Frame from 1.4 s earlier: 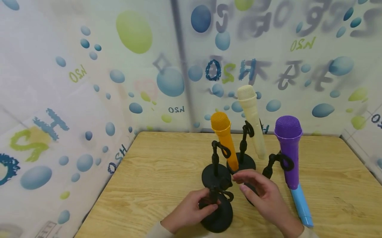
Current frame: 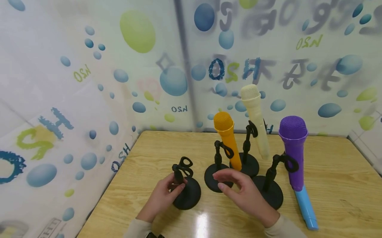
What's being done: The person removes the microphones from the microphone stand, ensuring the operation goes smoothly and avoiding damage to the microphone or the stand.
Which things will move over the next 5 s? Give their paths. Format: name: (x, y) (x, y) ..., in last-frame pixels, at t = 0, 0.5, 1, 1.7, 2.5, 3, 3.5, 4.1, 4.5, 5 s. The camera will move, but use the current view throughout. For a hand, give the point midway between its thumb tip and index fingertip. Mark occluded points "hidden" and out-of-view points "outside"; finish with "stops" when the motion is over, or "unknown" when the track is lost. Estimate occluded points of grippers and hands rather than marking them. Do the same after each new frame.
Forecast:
black microphone stand: (181, 181) (171, 170) (164, 161) (157, 150) (155, 146) stops
left hand: (182, 182) (171, 172) (162, 162) (154, 153) (154, 152) (165, 160) (181, 166) (199, 169) (205, 168) (214, 165)
right hand: (213, 180) (202, 179) (198, 175) (192, 173) (190, 170) (193, 173) (206, 177) (220, 178) (229, 178) (238, 177)

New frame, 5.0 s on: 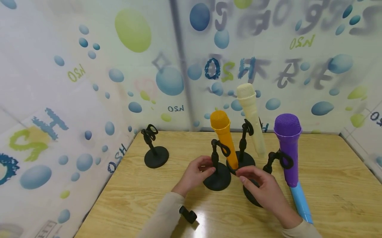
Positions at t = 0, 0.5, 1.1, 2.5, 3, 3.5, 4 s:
black microphone stand: (215, 161) (215, 161) (216, 168) (222, 184) stops
orange toy microphone: (224, 138) (224, 138) (226, 145) (237, 161) stops
left hand: (211, 164) (216, 167) (217, 175) (224, 190) stops
right hand: (235, 175) (237, 175) (241, 169) (234, 161) (231, 162) (230, 161) (229, 160)

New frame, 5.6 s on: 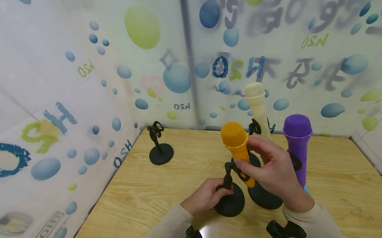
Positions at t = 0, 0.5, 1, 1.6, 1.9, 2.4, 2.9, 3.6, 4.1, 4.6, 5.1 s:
orange toy microphone: (239, 153) (238, 150) (238, 146) (237, 140) (234, 136) (233, 132) (232, 127) (241, 124) (251, 139) (260, 150) (271, 159)
right hand: (234, 152) (232, 151) (232, 146) (230, 141) (229, 136) (227, 131) (226, 126) (236, 123) (244, 138) (253, 148) (264, 159)

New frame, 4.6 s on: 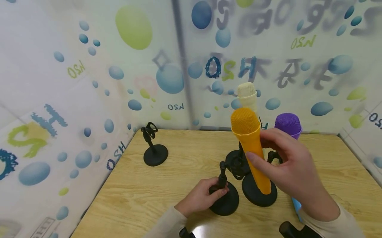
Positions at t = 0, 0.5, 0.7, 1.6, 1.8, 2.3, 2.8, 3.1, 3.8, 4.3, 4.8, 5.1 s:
orange toy microphone: (252, 149) (263, 158) (268, 161) (303, 172) (312, 176) hidden hidden hidden (310, 183) (305, 184) (304, 185) (301, 183)
right hand: (245, 147) (256, 157) (260, 160) (291, 166) (300, 167) (313, 161) (313, 161) (312, 162) (306, 166) (303, 170) (302, 171) (307, 169)

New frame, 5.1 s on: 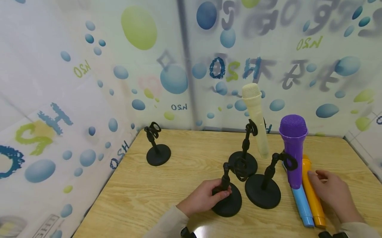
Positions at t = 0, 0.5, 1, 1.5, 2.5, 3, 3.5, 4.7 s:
right hand: (312, 171) (326, 169) (328, 177) (315, 179) (283, 182) (262, 183) (244, 181) (220, 178)

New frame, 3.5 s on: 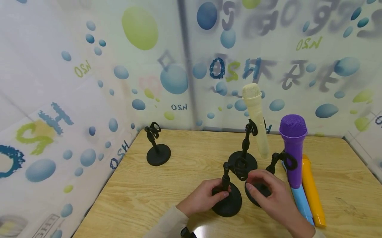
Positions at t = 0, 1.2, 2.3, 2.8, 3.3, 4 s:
right hand: (244, 181) (220, 178) stops

